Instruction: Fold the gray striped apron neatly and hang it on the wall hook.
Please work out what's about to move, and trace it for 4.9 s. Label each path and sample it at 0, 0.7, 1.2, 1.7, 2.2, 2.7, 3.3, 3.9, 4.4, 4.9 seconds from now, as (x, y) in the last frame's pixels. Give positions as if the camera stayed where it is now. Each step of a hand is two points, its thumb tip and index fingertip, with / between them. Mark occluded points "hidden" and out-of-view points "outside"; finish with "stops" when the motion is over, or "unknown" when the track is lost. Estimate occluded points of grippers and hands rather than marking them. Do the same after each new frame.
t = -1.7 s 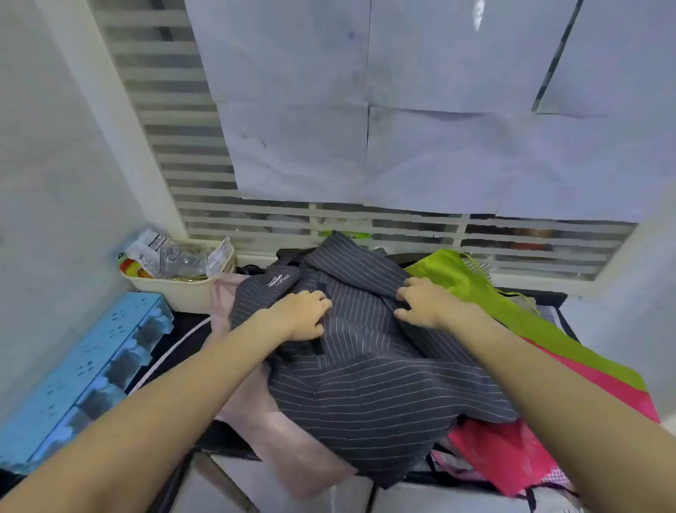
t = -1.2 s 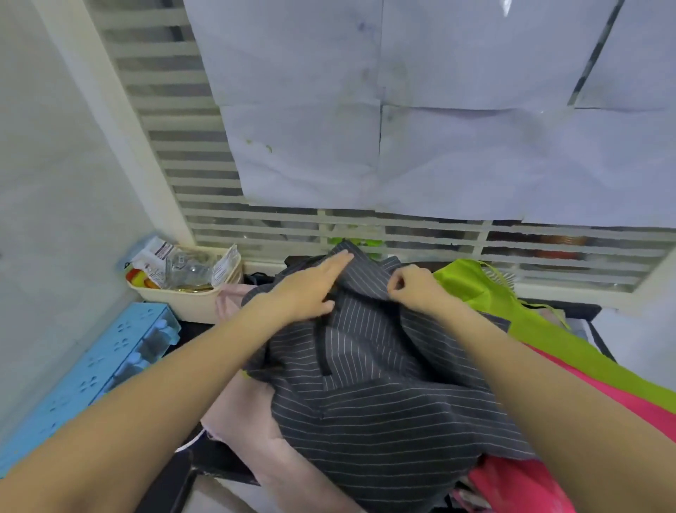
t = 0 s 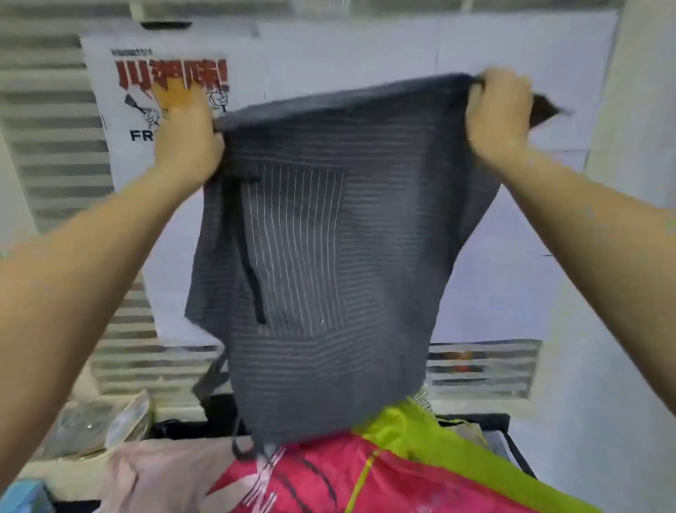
gray striped apron: (333, 259) (364, 488) outside (338, 511) (340, 512) (350, 510) outside (349, 491) outside outside
left hand: (209, 131)/(198, 112) outside outside (246, 511)/(243, 489) outside outside outside/(264, 512) outside outside/(202, 511) outside
right hand: (488, 81)/(481, 84) (517, 440)/(545, 456) outside outside/(462, 505) outside (563, 468)/(549, 452) outside outside outside outside

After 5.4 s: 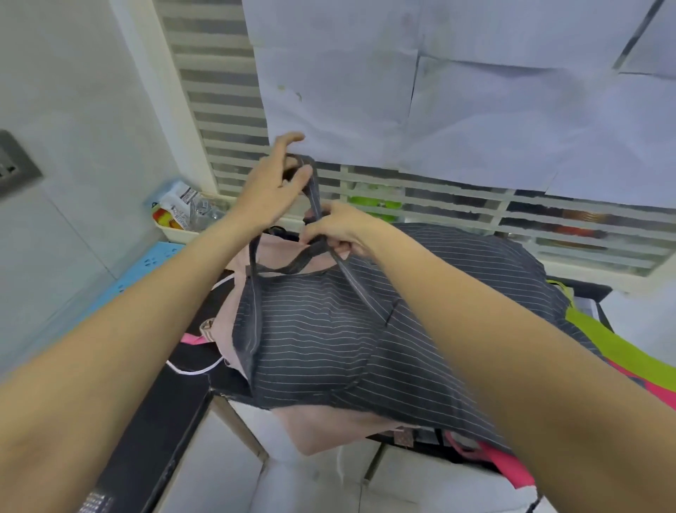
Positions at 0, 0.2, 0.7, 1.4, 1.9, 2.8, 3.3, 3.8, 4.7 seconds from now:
gray striped apron: (412, 333) (415, 325) (426, 339) (425, 331) (435, 319) (451, 361) (449, 374) (451, 374) (453, 354)
left hand: (305, 160)/(298, 131) (266, 197)/(248, 190) (319, 334)/(321, 320) (391, 240)/(396, 229) (412, 249)/(412, 231) (396, 288)/(392, 281) (438, 306)/(436, 296) (473, 304)/(470, 305) (437, 276)/(440, 265)
right hand: (304, 243)/(305, 224) (311, 237)/(311, 237) (377, 336)/(371, 318) (457, 260)/(448, 246) (463, 267)/(447, 247) (603, 278)/(597, 280) (549, 336)/(567, 350) (552, 305)/(554, 309) (573, 288)/(580, 273)

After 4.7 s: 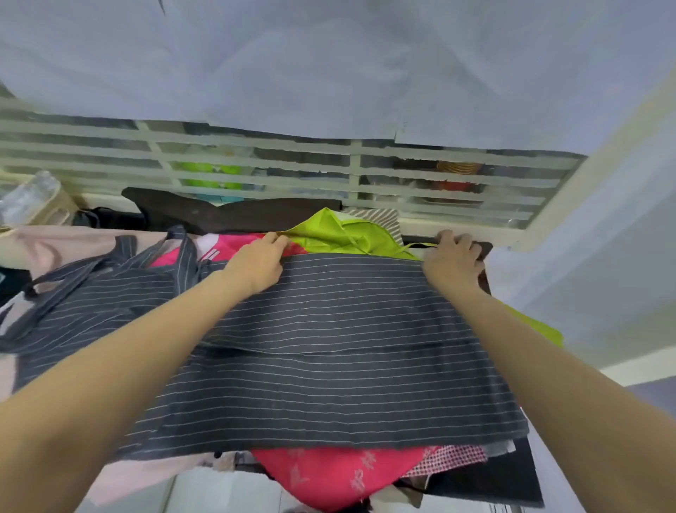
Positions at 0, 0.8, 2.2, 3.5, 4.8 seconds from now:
gray striped apron: (290, 354) (252, 353) (252, 362) (270, 356) (257, 351)
left hand: (274, 260)/(283, 244) (153, 282)/(139, 306) (169, 330)/(170, 340) (114, 337)/(95, 347) (101, 330)/(126, 299)
right hand: (431, 258)/(443, 238) (194, 238)/(187, 240) (217, 289)/(222, 287) (271, 351)/(271, 335) (216, 284)/(204, 257)

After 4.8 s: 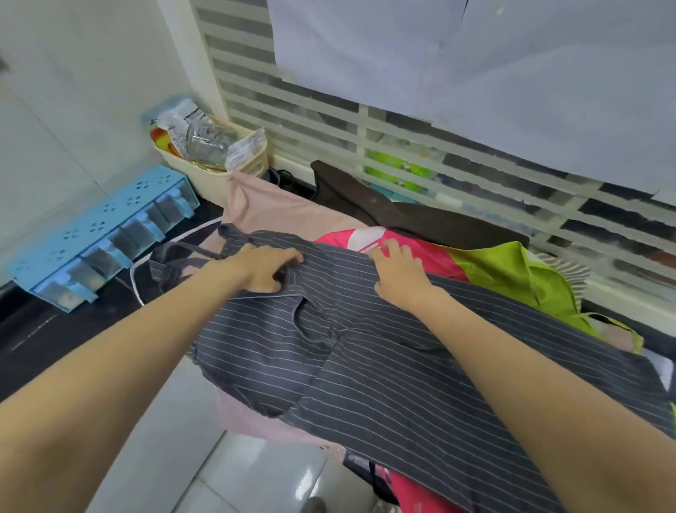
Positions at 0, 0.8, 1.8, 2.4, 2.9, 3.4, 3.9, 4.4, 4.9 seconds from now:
gray striped apron: (396, 360) (401, 372) (385, 349) (377, 329) (364, 340) (374, 342) (368, 352) (366, 344) (373, 355)
left hand: (275, 283)/(296, 262) (381, 282)/(385, 269) (319, 363)/(322, 358) (305, 313)/(306, 312) (255, 345)/(249, 334) (335, 370)/(335, 365) (377, 335)/(384, 336) (367, 289)/(356, 296) (371, 314)/(375, 305)
right hand: (377, 279)/(373, 249) (471, 335)/(465, 308) (546, 411)/(534, 387) (535, 410)/(526, 387) (529, 479)/(519, 444) (453, 428)/(450, 423) (447, 408)/(457, 413) (533, 385)/(523, 371) (443, 360)/(436, 338)

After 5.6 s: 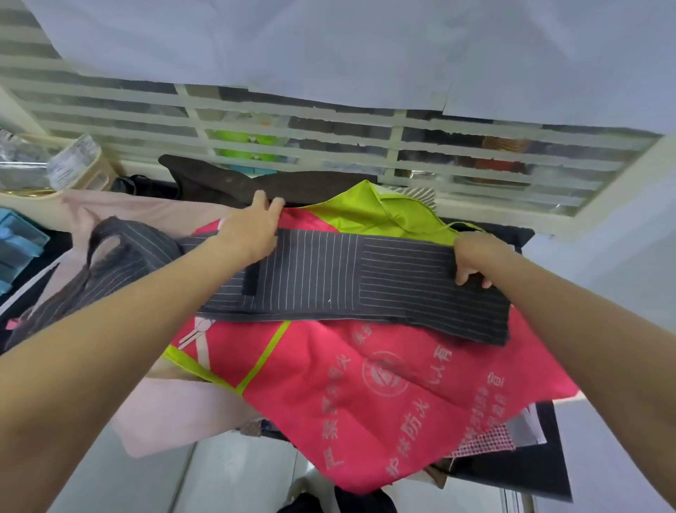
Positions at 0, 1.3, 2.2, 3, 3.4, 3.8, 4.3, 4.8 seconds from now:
gray striped apron: (290, 275) (298, 274) (263, 288) (274, 287) (278, 292) (218, 295) (218, 283) (225, 288)
left hand: (275, 235)/(277, 203) (139, 326)/(106, 267) (74, 299)/(102, 280) outside (96, 327)/(92, 329) outside (181, 327)/(190, 308) (188, 309)/(199, 289)
right hand: (457, 276)/(466, 264) (201, 319)/(208, 305) (130, 255)/(158, 251) (141, 345)/(128, 327) (164, 266)/(170, 263) (133, 225)/(138, 215) (206, 339)/(217, 319) (231, 330)/(236, 322)

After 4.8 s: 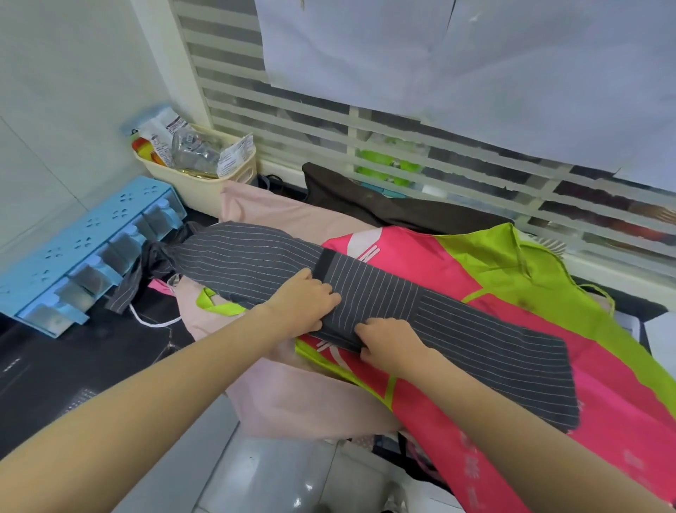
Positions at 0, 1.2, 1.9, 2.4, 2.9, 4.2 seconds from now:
gray striped apron: (361, 296) (355, 299) (399, 326) (416, 334) (422, 338) (393, 326)
left hand: (328, 308)/(337, 292) (399, 338)/(392, 326) (496, 423)/(476, 385) (510, 429)/(498, 404) (524, 448)/(506, 415) (456, 390)/(448, 405)
right hand: (361, 337)/(361, 330) (448, 346)/(450, 351) (521, 357)/(512, 346) (540, 376)/(538, 360) (577, 432)/(542, 425) (470, 344)/(474, 344)

